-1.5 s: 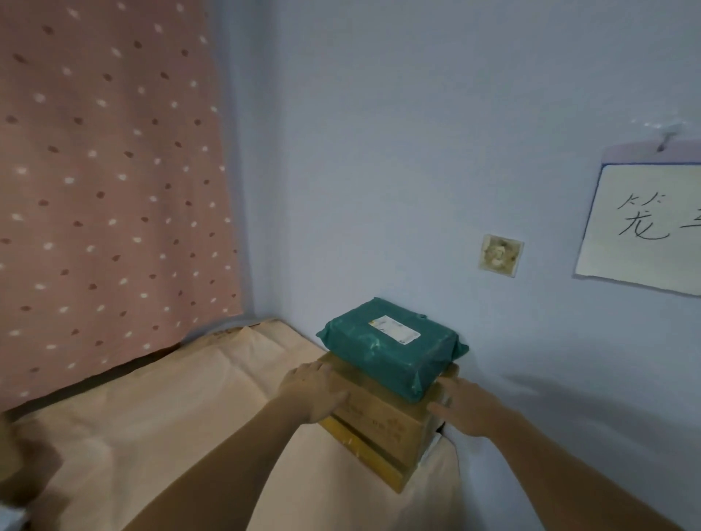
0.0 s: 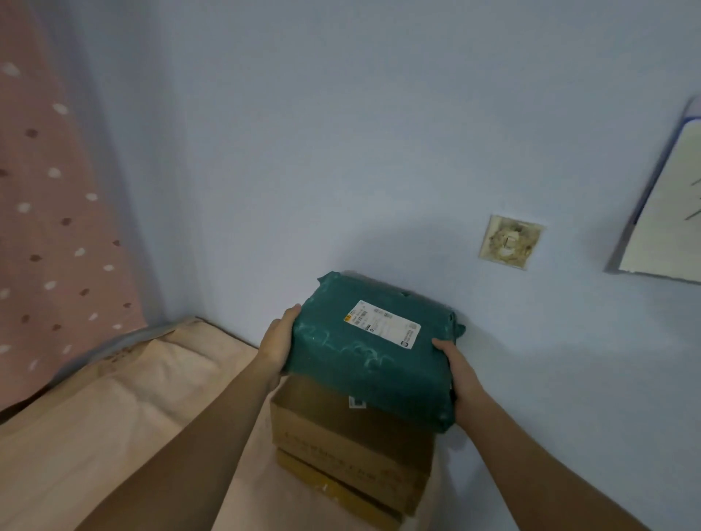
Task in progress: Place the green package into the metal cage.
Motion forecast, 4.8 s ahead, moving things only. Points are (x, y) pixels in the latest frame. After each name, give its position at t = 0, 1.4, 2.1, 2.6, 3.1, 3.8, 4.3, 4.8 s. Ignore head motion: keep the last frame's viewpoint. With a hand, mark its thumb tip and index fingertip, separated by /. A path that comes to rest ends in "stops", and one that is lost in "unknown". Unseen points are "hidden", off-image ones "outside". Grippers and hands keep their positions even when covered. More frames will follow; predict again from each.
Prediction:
green plastic package: (375, 345) hidden hidden hidden hidden hidden outside outside

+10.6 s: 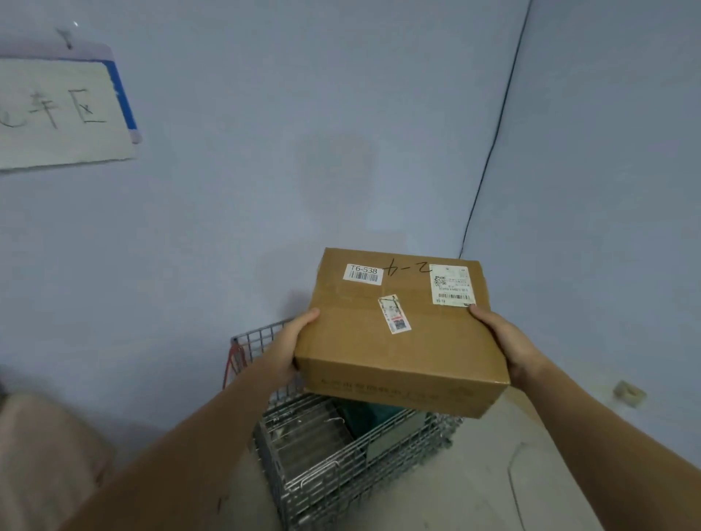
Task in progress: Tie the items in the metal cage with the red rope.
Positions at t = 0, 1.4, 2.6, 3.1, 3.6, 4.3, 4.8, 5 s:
brown cardboard box with labels: (400, 328) (419, 321) (398, 369) (401, 366) (403, 348) (403, 348) hidden hidden
left hand: (321, 312)/(326, 319) (393, 324)/(382, 335) (380, 379)/(363, 383) (380, 376)/(358, 382) (379, 325)/(355, 324) (291, 288)/(238, 279) (6, 465)/outside outside
right hand: (468, 309)/(460, 314) (444, 313)/(443, 319) (416, 369)/(416, 354) (420, 364)/(417, 350) (419, 316)/(414, 310) (337, 260)/(320, 237) (163, 324)/(136, 293) (90, 338)/(63, 311)

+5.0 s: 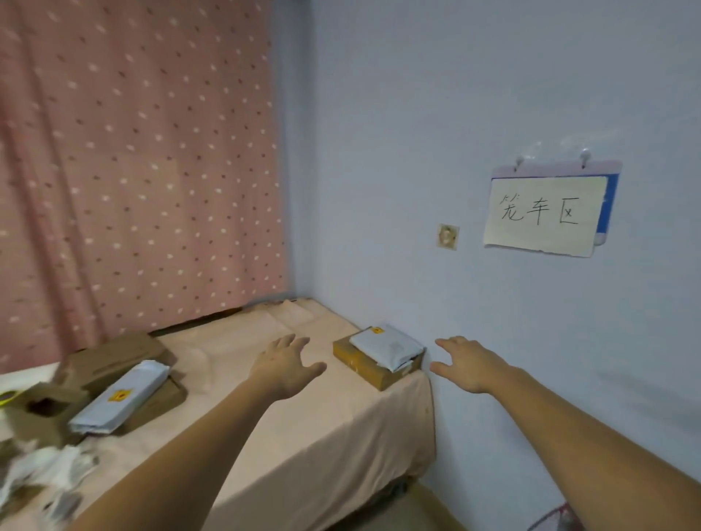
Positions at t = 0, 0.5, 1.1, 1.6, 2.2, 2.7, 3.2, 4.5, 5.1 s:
flat yellow-taped box with white mailer: (381, 353) (381, 353) (381, 353) (381, 349) (384, 363) (387, 342) (398, 308) outside hidden
left hand: (324, 361)/(306, 336) (324, 323)/(314, 306) (359, 316)/(353, 307) (365, 326)/(363, 325) (365, 334)/(351, 338) (367, 320)/(351, 324) (374, 286)/(359, 300) outside outside
right hand: (429, 363)/(437, 338) (390, 332)/(401, 318) (404, 327)/(414, 320) (403, 342)/(415, 343) (398, 350)/(405, 369) (401, 331)/(407, 341) (408, 292)/(422, 306) outside unknown

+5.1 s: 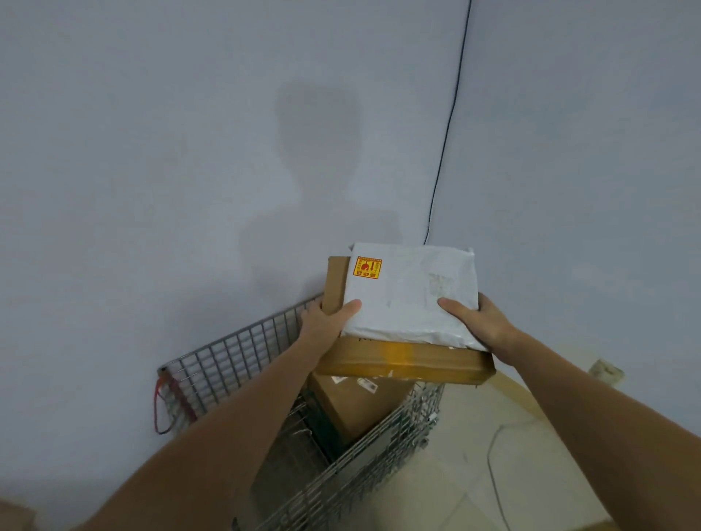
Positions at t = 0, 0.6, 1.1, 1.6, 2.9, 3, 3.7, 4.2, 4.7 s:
flat yellow-taped box with white mailer: (410, 309) (384, 305) (372, 340) (365, 361) stops
left hand: (358, 299)/(325, 302) (355, 309)/(342, 309) (355, 335)/(326, 353) (351, 368)/(330, 383) (324, 312)/(296, 303) (319, 302)/(289, 290) (261, 402)/(181, 394) unknown
right hand: (438, 298)/(455, 294) (402, 293)/(412, 289) (387, 328)/(398, 320) (377, 347)/(375, 342) (383, 287)/(383, 276) (381, 275)/(379, 262) (340, 307)/(323, 274) outside outside

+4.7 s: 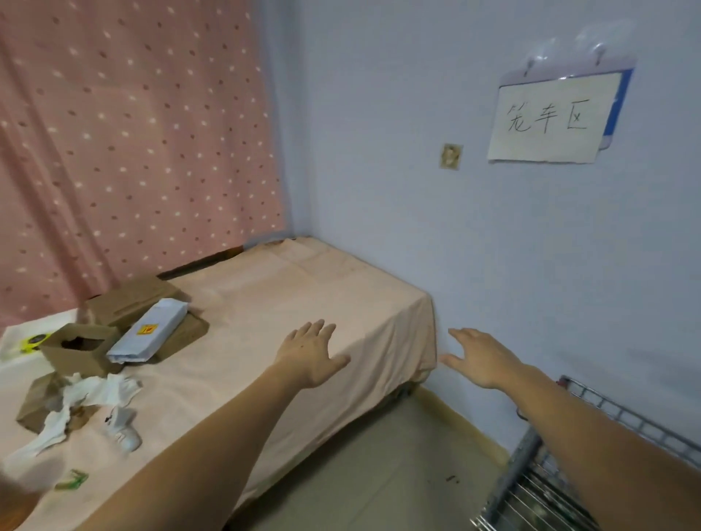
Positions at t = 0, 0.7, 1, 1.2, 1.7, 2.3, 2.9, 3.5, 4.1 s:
red rope: (546, 401) (546, 401) (546, 401) (546, 401) (556, 401) (541, 381) (536, 385) (551, 425) (571, 426)
left hand: (349, 353)/(331, 321) (491, 326)/(484, 306) (535, 340)/(532, 325) (549, 359)/(547, 346) (556, 381)/(552, 379) (554, 371)/(555, 377) (568, 391)/(576, 398) (551, 395)/(551, 395) (560, 389)/(550, 391)
right hand: (438, 352)/(450, 333) (572, 357)/(591, 351) (600, 376)/(623, 374) (600, 384)/(622, 385) (570, 384)/(585, 389) (593, 377)/(612, 379) (575, 401)/(593, 404) (560, 409)/(561, 419) (594, 420)/(600, 430)

